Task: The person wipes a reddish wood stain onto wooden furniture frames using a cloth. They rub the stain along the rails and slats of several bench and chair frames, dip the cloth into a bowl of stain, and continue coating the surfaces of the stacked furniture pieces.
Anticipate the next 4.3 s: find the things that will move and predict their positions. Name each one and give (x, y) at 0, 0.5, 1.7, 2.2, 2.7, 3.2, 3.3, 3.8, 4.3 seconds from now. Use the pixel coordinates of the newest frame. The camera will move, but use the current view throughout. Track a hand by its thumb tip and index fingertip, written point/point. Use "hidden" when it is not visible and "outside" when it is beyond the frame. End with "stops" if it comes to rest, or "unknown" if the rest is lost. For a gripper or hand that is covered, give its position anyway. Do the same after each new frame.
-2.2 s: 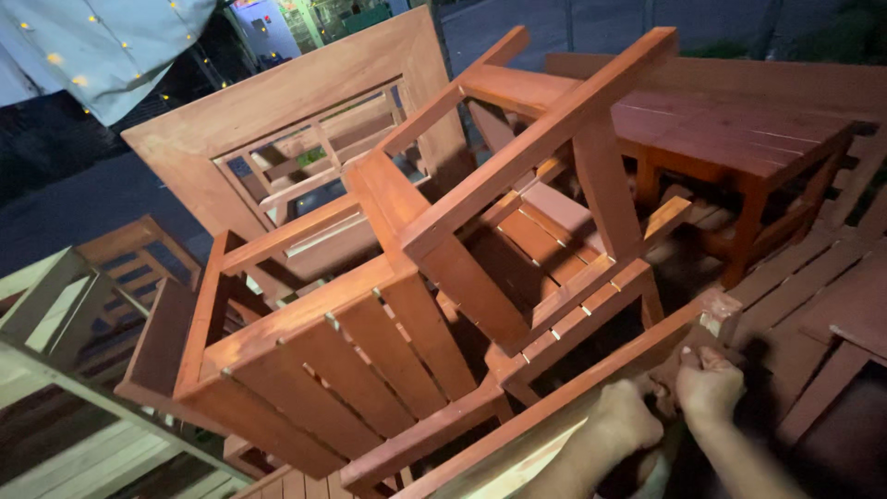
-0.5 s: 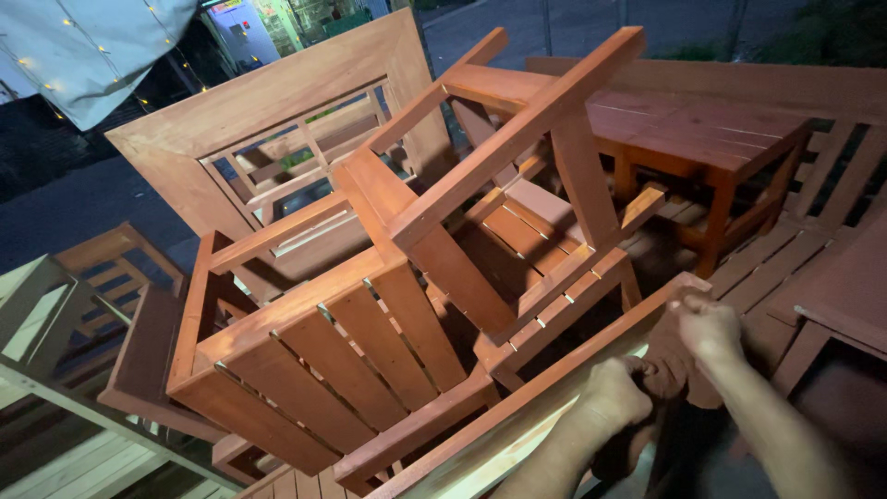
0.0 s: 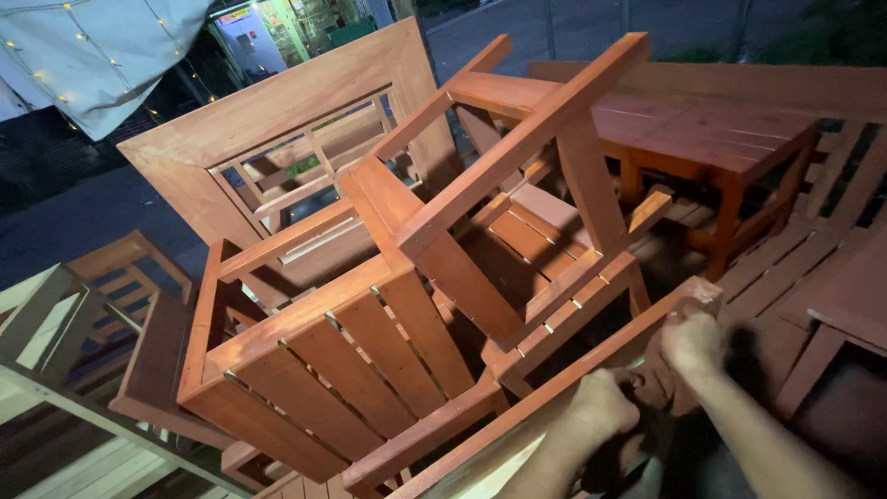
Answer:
brown stain-soaked cloth: (657, 383) (674, 372) (643, 393) (656, 386) (665, 373) (667, 382) (669, 367) (664, 363) (663, 374)
left hand: (625, 414)/(637, 379) (646, 409)/(653, 378) (601, 420)/(611, 407) (617, 417)/(620, 401) (625, 408)/(616, 403) (634, 423)/(623, 413) (630, 412)/(618, 405) (628, 416)/(613, 407) (633, 422)/(618, 412)
right hand: (666, 305)/(675, 309) (678, 296)/(671, 287) (648, 361)/(652, 346) (669, 357)/(681, 352) (676, 321)/(689, 310) (687, 353)/(680, 336) (692, 337)/(687, 326) (688, 322)/(687, 312) (679, 370)/(675, 345)

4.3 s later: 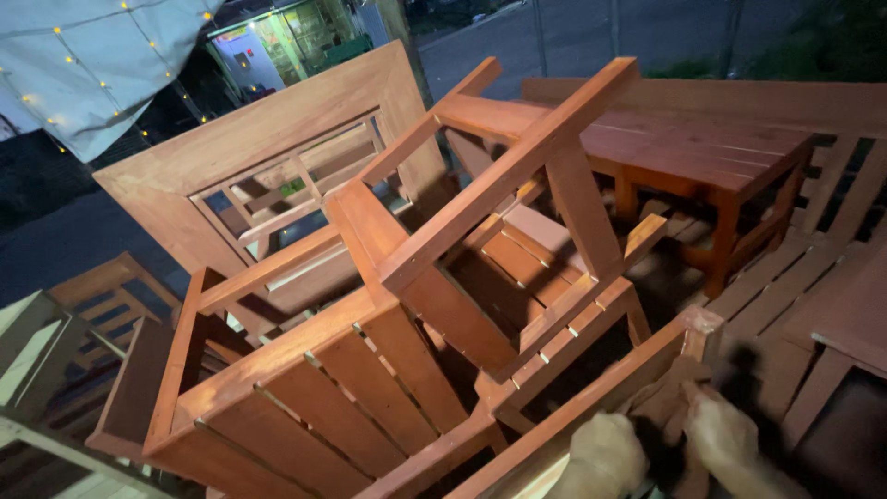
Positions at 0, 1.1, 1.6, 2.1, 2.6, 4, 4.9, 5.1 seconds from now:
brown stain-soaked cloth: (665, 402) (651, 427) (644, 427) (689, 386) (683, 379) (695, 382) (705, 375) (710, 391)
left hand: (636, 454)/(620, 442) (622, 449)/(604, 447) (623, 462)/(617, 461) (657, 449)/(660, 435) (676, 431)/(678, 413) (664, 436)/(668, 406) (671, 431)/(662, 417) (664, 436)/(663, 417)
right hand: (683, 397)/(677, 370) (651, 368)/(665, 372) (646, 382)/(670, 379) (711, 333)/(722, 345) (671, 308)/(679, 294) (692, 307)/(698, 296) (689, 302)/(691, 290) (697, 320)/(702, 309)

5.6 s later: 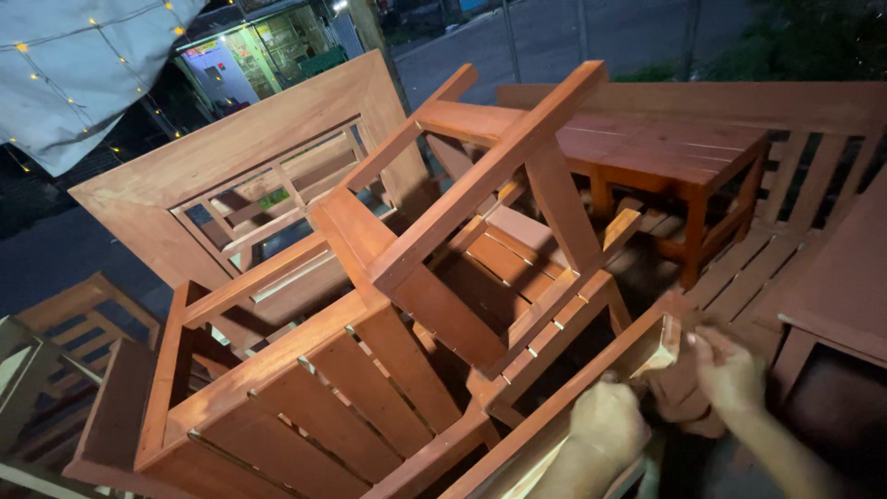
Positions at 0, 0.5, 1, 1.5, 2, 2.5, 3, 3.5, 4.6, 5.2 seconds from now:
brown stain-soaked cloth: (682, 388) (652, 373) (655, 384) (649, 403) (655, 381) (652, 396) (645, 388) (623, 403) (654, 427) (652, 428)
left hand: (634, 426)/(631, 412) (623, 433)/(617, 421) (625, 442)/(617, 434) (625, 449)/(610, 436) (626, 440)/(614, 431) (636, 448)/(619, 437) (630, 440)/(625, 442) (616, 451)/(615, 451) (620, 460)/(612, 454) (600, 462)/(595, 459)
right hand: (682, 326)/(690, 322) (649, 326)/(659, 310) (658, 330)/(662, 313) (653, 340)/(660, 342) (658, 320)/(677, 302) (648, 345)/(658, 335) (636, 341)/(630, 320) (622, 361)/(615, 343) (655, 363)/(680, 387) (643, 368)/(651, 362)

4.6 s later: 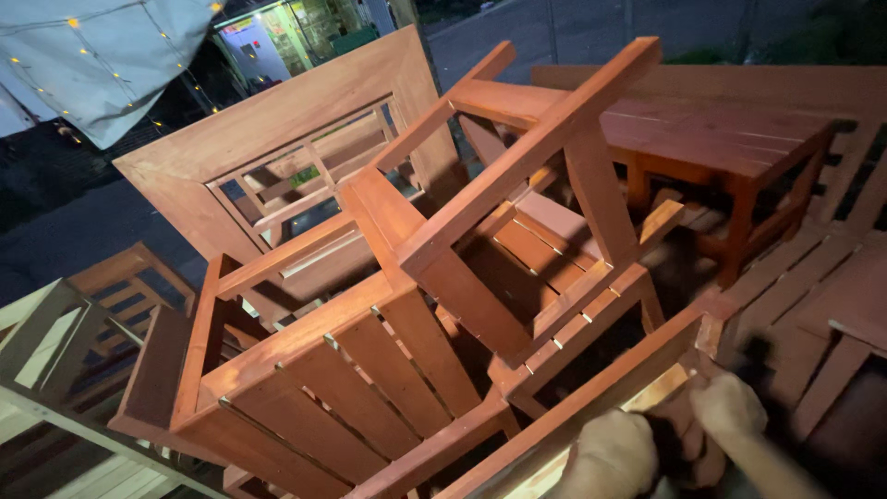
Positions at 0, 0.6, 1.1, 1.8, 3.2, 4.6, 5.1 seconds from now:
brown stain-soaked cloth: (679, 427) (677, 428) (691, 415) (674, 406) (680, 423) (674, 429) (675, 409)
left hand: (641, 458)/(633, 451) (619, 458)/(614, 454) (614, 461)/(607, 453) (638, 451)/(630, 449) (629, 448)/(619, 445) (624, 459)/(609, 448) (631, 450)/(617, 441)
right hand: (685, 362)/(710, 388) (671, 367)/(680, 360) (732, 355)/(712, 357) (674, 367)/(682, 350) (681, 376)/(683, 364) (673, 402)/(673, 379) (681, 364)/(675, 340)

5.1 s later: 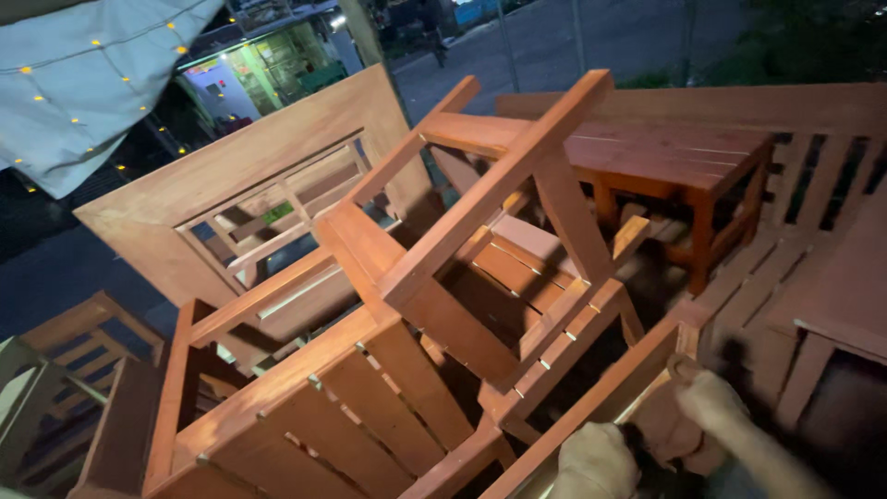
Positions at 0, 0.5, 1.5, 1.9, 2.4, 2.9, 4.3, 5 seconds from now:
brown stain-soaked cloth: (665, 420) (632, 457) outside outside outside (557, 459) outside (527, 470)
left hand: (628, 466)/(613, 458) outside/(568, 494) outside outside outside outside outside outside
right hand: (666, 374)/(658, 349) (630, 416)/(625, 399) outside outside outside (567, 410)/(548, 410) outside (522, 466)/(524, 460)

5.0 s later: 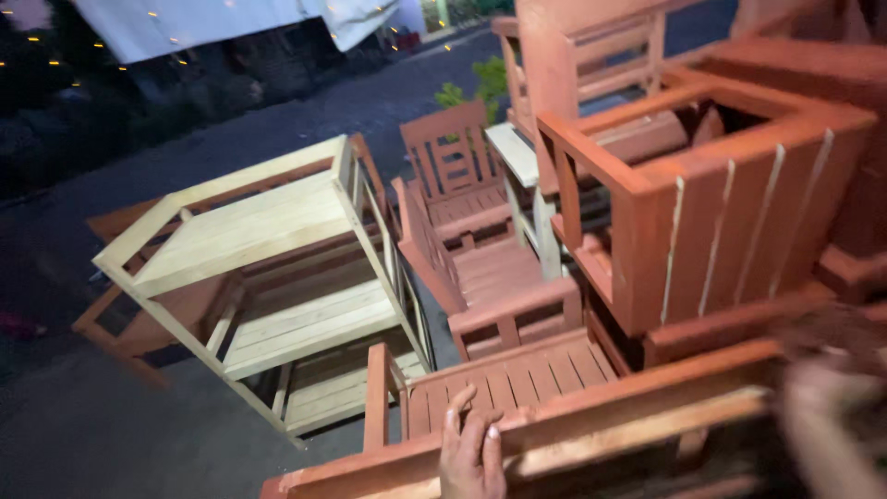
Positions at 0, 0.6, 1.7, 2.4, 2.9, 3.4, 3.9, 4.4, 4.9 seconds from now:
brown stain-soaked cloth: (832, 340) hidden (348, 433) (437, 451) (478, 454) (389, 496) (482, 439) (368, 475) (539, 437)
left hand: (489, 424)/(495, 411) (500, 388)/(500, 371) (258, 477)/(265, 456) (298, 436)/(298, 417) (270, 457)/(264, 442) (235, 482)/(235, 465) (280, 461)/(281, 446) (263, 478)/(265, 463) (351, 416)/(354, 401)
right hand: (828, 334)/(827, 332) (757, 303)/(763, 308) (347, 466)/(343, 430) (467, 477)/(434, 463) (502, 473)/(480, 441) outside/(396, 480) (519, 462)/(491, 431) (373, 490)/(363, 473) (574, 435)/(549, 415)

